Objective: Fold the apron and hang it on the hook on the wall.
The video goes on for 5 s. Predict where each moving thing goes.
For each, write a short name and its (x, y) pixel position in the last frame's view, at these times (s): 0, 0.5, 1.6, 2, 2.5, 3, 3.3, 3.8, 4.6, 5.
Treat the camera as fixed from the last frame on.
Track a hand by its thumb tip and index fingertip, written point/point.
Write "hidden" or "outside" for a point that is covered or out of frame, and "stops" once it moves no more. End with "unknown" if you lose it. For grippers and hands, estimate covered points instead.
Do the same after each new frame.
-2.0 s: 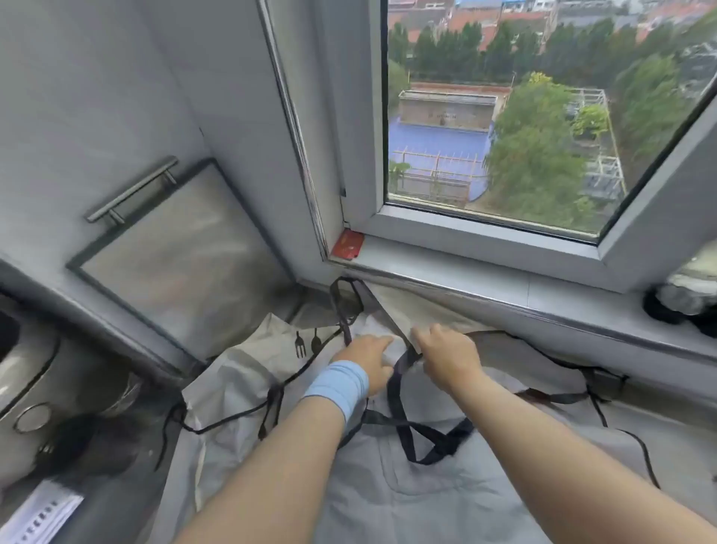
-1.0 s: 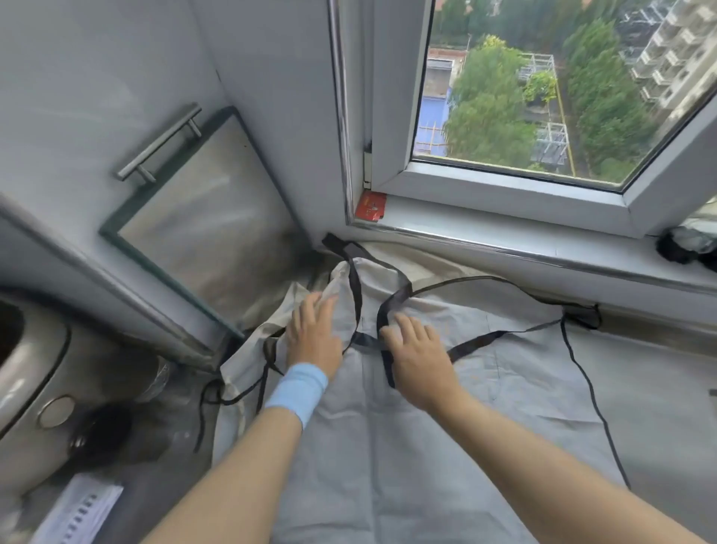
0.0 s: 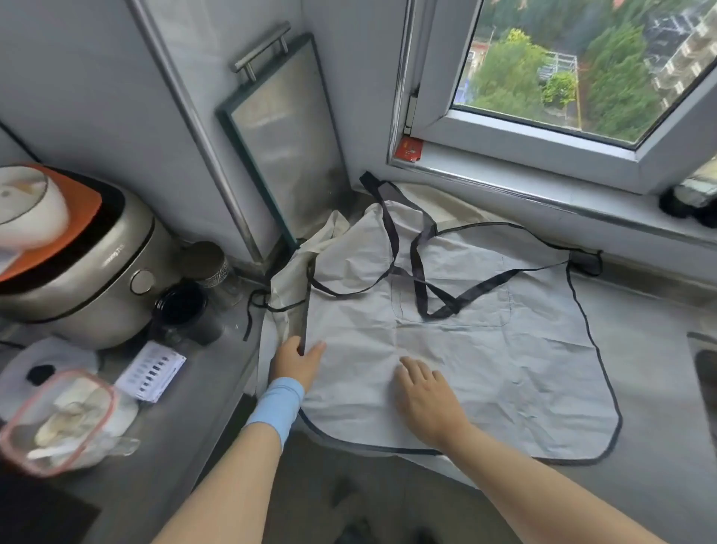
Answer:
beige apron with black trim and straps: (443, 334) (486, 357) (524, 358) (503, 340) (512, 342) (537, 346) (534, 354) (526, 349) (516, 345) (513, 341)
left hand: (326, 345)/(307, 348) (374, 371)/(360, 349) (425, 305)/(436, 304) (405, 287)/(394, 290) (440, 272)/(443, 283) (517, 242)/(514, 244) (518, 275)/(513, 278) (526, 284)/(537, 291) (509, 310)/(516, 324) (444, 249)/(459, 257)
right hand: (403, 402)/(407, 386) (437, 439)/(418, 426) (506, 342)/(493, 341) (456, 304)/(446, 292) (478, 269)/(476, 233) (502, 265)/(492, 258) (556, 269)/(543, 265) (574, 274)/(570, 270) (523, 338)/(520, 341) (514, 249)/(498, 251)

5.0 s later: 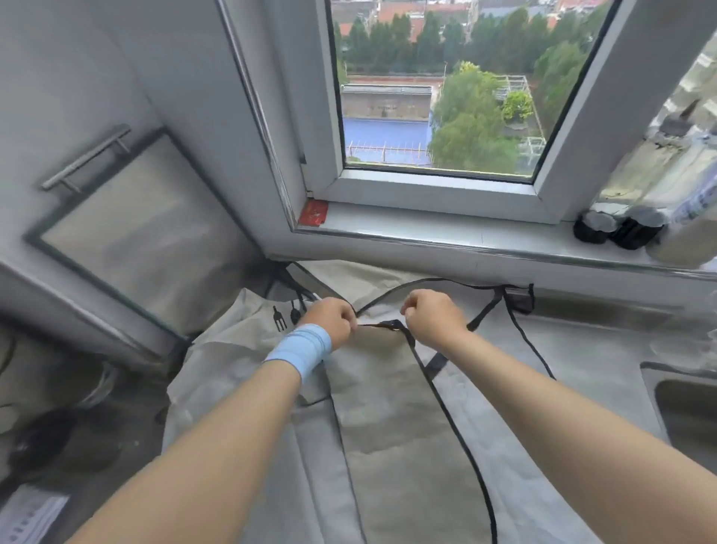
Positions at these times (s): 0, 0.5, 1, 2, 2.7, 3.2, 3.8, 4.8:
beige apron with black trim and straps: (426, 421) (384, 370) (380, 358) (381, 357) (360, 353) (367, 369) (425, 399) (441, 429)
left hand: (339, 324)/(355, 331) (299, 294)/(294, 299) (302, 274)/(302, 280) (318, 289)/(314, 276) (289, 288)/(295, 290) (282, 309)/(283, 293) (387, 389)/(384, 337) (441, 476)/(440, 428)
right hand: (417, 310)/(402, 314) (317, 285)/(330, 261) (335, 239)/(338, 218) (334, 269)/(331, 275) (291, 212)/(300, 215) (361, 343)/(337, 320) (428, 376)/(443, 348) (499, 462)/(497, 428)

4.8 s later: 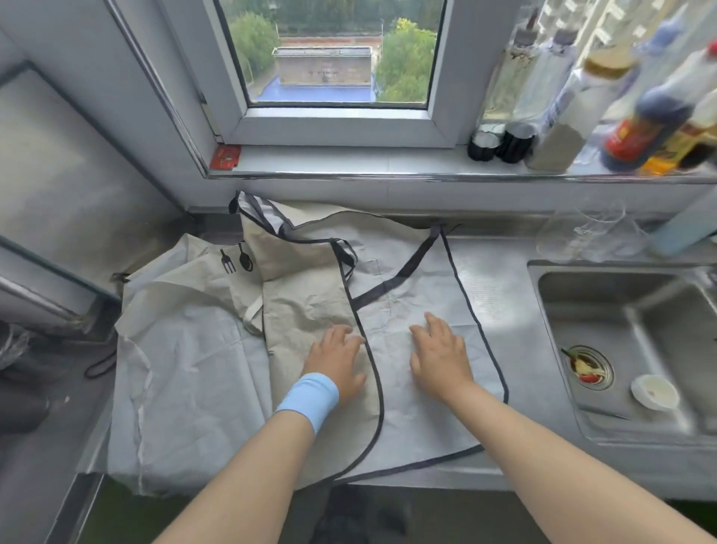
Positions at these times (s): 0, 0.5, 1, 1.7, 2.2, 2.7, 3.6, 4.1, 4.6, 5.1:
beige apron with black trim and straps: (364, 337) (366, 341) (361, 357) (323, 356) (330, 335) (316, 323) (309, 337) (313, 332) (312, 316) (311, 302)
left hand: (365, 372)/(363, 336) (426, 424)/(428, 376) (392, 298)/(395, 324) (269, 355)/(268, 353) (330, 284)/(338, 264) (312, 261)/(309, 255) (263, 302)/(264, 301) (243, 280)/(261, 278) (269, 243)/(284, 227) (251, 237)/(262, 237)
right hand: (414, 354)/(413, 329) (472, 392)/(493, 365) (396, 369)/(381, 354) (330, 355)/(322, 347) (373, 266)/(361, 254) (303, 249)/(303, 249) (301, 291)/(298, 288) (315, 304)/(290, 280) (309, 255)/(306, 256) (297, 235)/(290, 232)

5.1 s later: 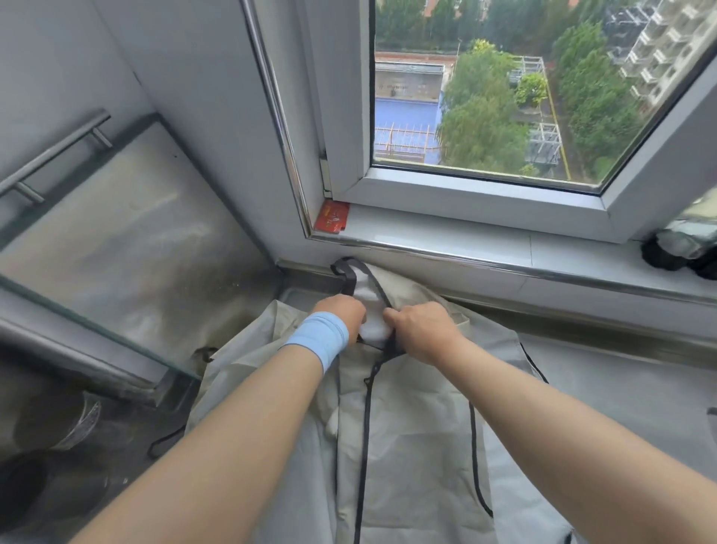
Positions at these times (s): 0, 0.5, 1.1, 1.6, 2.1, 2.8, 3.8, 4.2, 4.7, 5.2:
beige apron with black trim and straps: (412, 421) (415, 413) (416, 401) (416, 389) (423, 374) (416, 384) (420, 421) (414, 406) (422, 402) (430, 389)
left hand: (350, 322)/(360, 320) (356, 217)/(368, 218) (358, 211)/(356, 197) (373, 207)/(379, 205) (356, 197)/(371, 174) (357, 263)/(362, 265) (413, 363)/(415, 353) (419, 364)/(421, 358) (467, 314)/(452, 328) (467, 269)/(470, 283)
right hand: (402, 325)/(393, 319) (489, 250)/(493, 263) (429, 241)/(420, 256) (463, 252)/(462, 251) (513, 181)/(502, 181) (470, 264)/(459, 252) (466, 363)/(445, 349) (459, 337)/(447, 337) (463, 362)/(472, 351) (480, 362)/(478, 367)

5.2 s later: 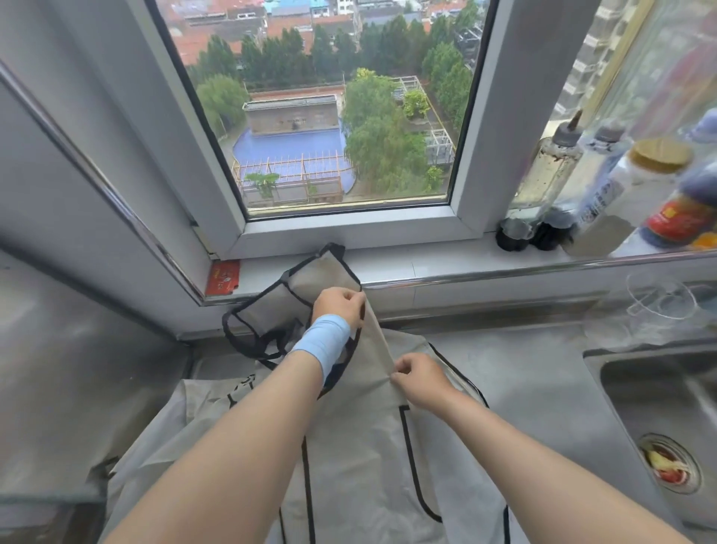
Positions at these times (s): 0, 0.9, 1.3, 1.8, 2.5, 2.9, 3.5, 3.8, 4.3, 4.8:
beige apron with black trim and straps: (353, 421) (361, 508) (367, 522) outside outside outside outside outside outside outside
left hand: (357, 296)/(363, 308) outside outside outside outside outside outside outside outside (292, 523)/(281, 541)
right hand: (394, 378)/(394, 382) outside outside outside outside outside outside outside outside (396, 501)/(409, 511)

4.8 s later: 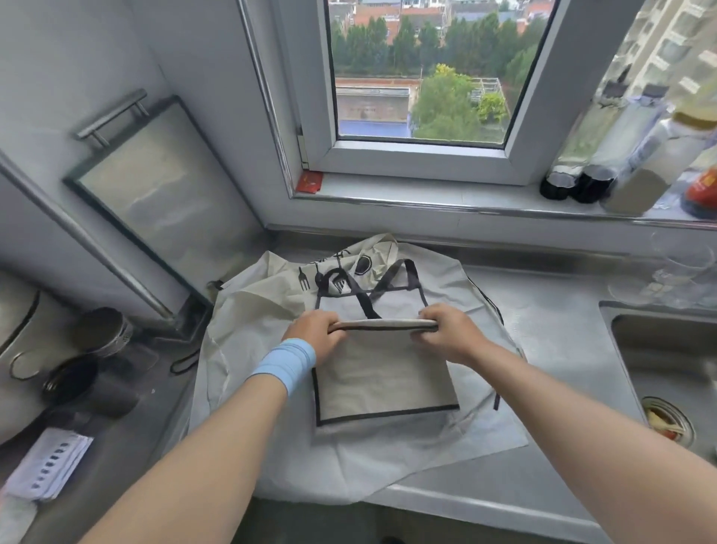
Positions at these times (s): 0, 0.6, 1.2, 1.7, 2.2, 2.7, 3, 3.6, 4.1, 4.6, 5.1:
beige apron with black trim and straps: (381, 359) (379, 338) (379, 336) (381, 320) (382, 330) (381, 354) (382, 362) (376, 331) (379, 334) (376, 332) (374, 318)
left hand: (342, 332)/(333, 338) (340, 302)/(346, 284) (350, 276)/(365, 264) (308, 239)/(308, 229) (350, 287)/(353, 289) (330, 316)/(347, 323) (345, 316)/(356, 284) (322, 249)/(333, 243) (338, 283)/(327, 279) (332, 270)/(328, 271) (336, 288)/(329, 287)
right hand: (416, 337)/(425, 340) (401, 299)/(407, 297) (393, 276)/(389, 276) (407, 236)/(406, 231) (400, 295)/(394, 289) (397, 308)/(392, 315) (386, 315)/(368, 292) (386, 233)/(377, 234) (392, 263)/(407, 254) (385, 251)/(383, 239) (390, 274)/(395, 273)

